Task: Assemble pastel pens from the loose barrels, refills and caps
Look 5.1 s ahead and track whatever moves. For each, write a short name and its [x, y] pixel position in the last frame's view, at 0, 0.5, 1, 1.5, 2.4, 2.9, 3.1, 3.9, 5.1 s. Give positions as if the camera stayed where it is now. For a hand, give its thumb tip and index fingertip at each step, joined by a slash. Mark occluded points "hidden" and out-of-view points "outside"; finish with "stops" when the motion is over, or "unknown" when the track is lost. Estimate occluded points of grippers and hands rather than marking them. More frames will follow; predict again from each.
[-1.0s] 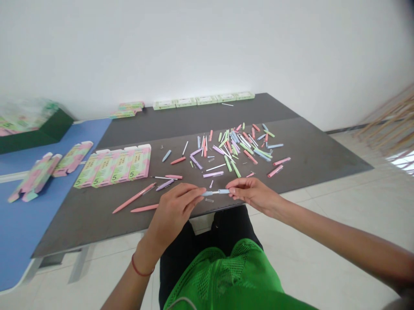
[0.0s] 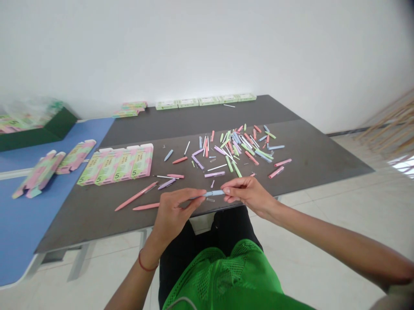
light blue tapered pen front barrel: [201, 195] [200, 213] [186, 231] [188, 240] [186, 250] [199, 238] [203, 236] [202, 230] [197, 222]
light blue pen rear barrel: [220, 193] [222, 201] [224, 206] [222, 209] [225, 211] [221, 210] [220, 211] [218, 210] [217, 205]
white pen refill: [215, 200] [215, 205] [208, 215] [206, 217] [206, 222] hidden hidden hidden hidden
left hand: [204, 199]/[206, 194] [214, 209]/[216, 206] [206, 219]/[206, 220] [205, 223]/[203, 225] [203, 233]/[205, 230] [207, 225]/[210, 227] [209, 225]/[211, 227] [208, 224]/[210, 224] [209, 216]/[212, 215]
right hand: [223, 191]/[221, 188] [227, 198]/[223, 198] [228, 202]/[225, 203] [225, 204]/[223, 206] [224, 204]/[224, 207] [221, 202]/[222, 206] [219, 204]/[219, 205] [217, 202]/[218, 205] [220, 202]/[218, 199]

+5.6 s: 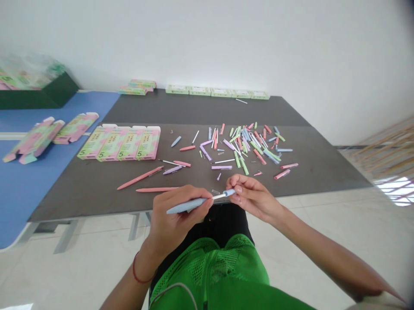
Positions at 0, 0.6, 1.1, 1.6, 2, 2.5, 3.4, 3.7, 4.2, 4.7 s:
light blue tapered pen front barrel: [188, 206] [182, 219] [181, 228] [176, 222] [183, 223] [180, 217] [176, 228] [194, 223] [205, 213] [189, 200]
light blue pen rear barrel: [230, 192] [238, 199] [235, 202] [233, 199] [227, 204] [218, 190] [220, 192] [219, 193] [216, 194] [219, 182]
white pen refill: [215, 197] [218, 207] [219, 211] [213, 207] [219, 208] [216, 202] [210, 200] [218, 198] hidden hidden
left hand: [209, 200]/[210, 201] [209, 209]/[210, 211] [211, 215]/[211, 216] [203, 209]/[207, 210] [208, 210]/[212, 211] [205, 204]/[209, 205] [201, 207]/[202, 205] [211, 207]/[215, 205] [214, 204]/[215, 204] [206, 192]/[210, 188]
right hand: [235, 189]/[234, 188] [238, 192]/[238, 191] [235, 193]/[235, 194] [229, 194]/[228, 192] [225, 195]/[226, 189] [221, 181]/[216, 177] [220, 180]/[215, 177] [220, 181]/[213, 178] [217, 183]/[212, 180] [228, 172]/[221, 171]

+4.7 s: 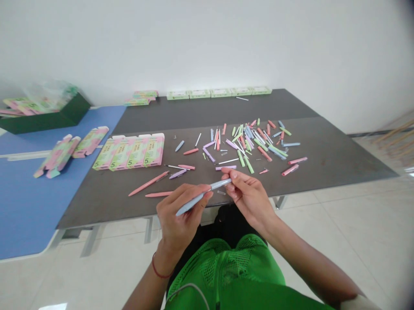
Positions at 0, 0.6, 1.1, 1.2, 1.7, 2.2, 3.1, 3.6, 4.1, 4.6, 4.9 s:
light blue tapered pen front barrel: [192, 202] [192, 195] [193, 195] [194, 197] [199, 197] [200, 194] [200, 196] stops
light blue pen rear barrel: [221, 183] [222, 184] [219, 188] [218, 190] [222, 203] [225, 205] [209, 197] [220, 195] [216, 197] [209, 198] [211, 196]
left hand: [208, 194]/[212, 190] [211, 196]/[215, 184] [212, 196]/[217, 184] [213, 196]/[217, 184] [219, 202]/[225, 189] [220, 203]/[228, 189] [202, 197]/[203, 197] [205, 200]/[207, 197] [204, 202]/[206, 199] [202, 202]/[204, 199] [201, 203]/[203, 198]
right hand: [229, 173]/[223, 172] [228, 178]/[225, 170] [226, 185]/[224, 175] [224, 191]/[221, 181] [213, 199]/[203, 198] [211, 198]/[213, 203] [209, 197]/[207, 199] [213, 200]/[210, 200] [214, 200]/[214, 205] [211, 200]/[217, 208] [210, 200]/[213, 205]

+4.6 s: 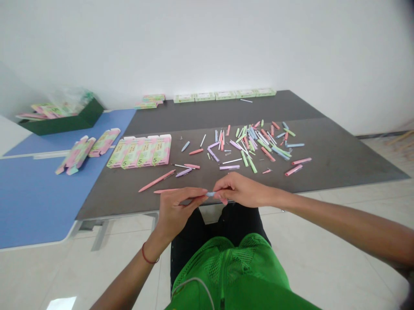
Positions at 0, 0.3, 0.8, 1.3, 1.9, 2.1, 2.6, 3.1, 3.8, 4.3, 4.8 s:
light blue tapered pen front barrel: [204, 195] [204, 195] [204, 197] [200, 190] [198, 189] [195, 185] [184, 182] [187, 178] [190, 172] stops
light blue pen rear barrel: [213, 194] [215, 193] [211, 195] [229, 191] [229, 190] [229, 186] [235, 178] [231, 173] [221, 155] [235, 152] [243, 149]
white pen refill: hidden hidden hidden hidden hidden [211, 185] [218, 177] [216, 173] [202, 165] [204, 165] [211, 178]
left hand: [207, 198]/[209, 194] [206, 198]/[208, 194] [207, 199]/[209, 196] [207, 192]/[205, 186] [206, 192]/[205, 185] [202, 189]/[201, 183] [194, 185]/[191, 179] [201, 177]/[204, 168] [190, 169]/[193, 169] [191, 168]/[193, 167] [203, 184]/[201, 187]
right hand: [215, 196]/[221, 204] [214, 196]/[217, 201] [210, 201]/[218, 205] [206, 196]/[215, 199] [211, 196]/[218, 197] [216, 190]/[220, 192] [226, 182]/[226, 185] [221, 178]/[223, 179] [226, 157]/[224, 158] [236, 153]/[233, 153] [245, 150]/[244, 151]

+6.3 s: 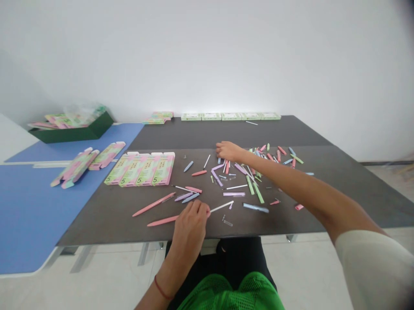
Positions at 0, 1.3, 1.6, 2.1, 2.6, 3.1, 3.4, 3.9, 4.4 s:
white pen refill: [220, 207] [205, 220] [197, 212] [196, 215] [194, 219] [191, 226] stops
light blue pen rear barrel: [219, 158] [226, 170] [233, 168] [230, 194] [245, 202] [258, 211] [258, 212] [250, 213] [247, 235]
small light blue pen clicker: [232, 175] hidden hidden [219, 201] [223, 206] [226, 209] [226, 214] [222, 217] [223, 223]
assembled pink pen: [168, 220] [170, 218] [164, 207] [163, 212] stops
left hand: [205, 212]/[207, 216] [192, 221]/[195, 222] [184, 212]/[187, 213] [212, 219]/[211, 208] [217, 221]/[218, 217] [218, 227]/[217, 220] [219, 228]/[220, 222] stops
right hand: [220, 157]/[223, 161] [226, 176]/[229, 177] [227, 175]/[233, 179] [217, 209]/[221, 207] [223, 210]/[222, 208] [224, 219]/[226, 211] [225, 219]/[227, 214] [223, 216]/[220, 215] [236, 223]/[215, 227]

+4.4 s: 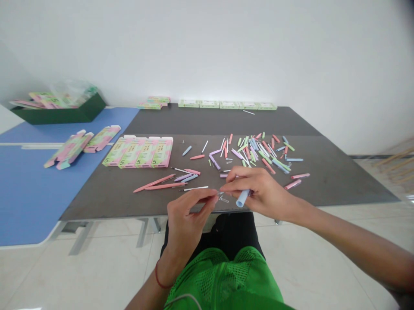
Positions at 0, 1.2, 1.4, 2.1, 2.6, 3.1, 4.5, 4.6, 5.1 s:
light blue pen rear barrel: [243, 197] [243, 196] [238, 194] [230, 189] [232, 213] [230, 207] [212, 182] [211, 182] [209, 171]
small light blue pen clicker: [221, 194] [222, 196] [222, 196] [212, 194] [227, 216] [225, 212] [195, 202] stops
left hand: [216, 199]/[219, 196] [217, 201]/[220, 200] [218, 201]/[219, 197] [214, 198]/[213, 195] [228, 219]/[231, 219] [225, 216]/[229, 215] [192, 202]/[192, 199] stops
right hand: [233, 194]/[214, 196] [227, 195]/[222, 202] [221, 202]/[220, 198] [229, 196]/[218, 198] [233, 219]/[225, 224] [231, 212]/[225, 211] [214, 182]/[208, 185] [213, 182]/[207, 185] [217, 169]/[211, 172]

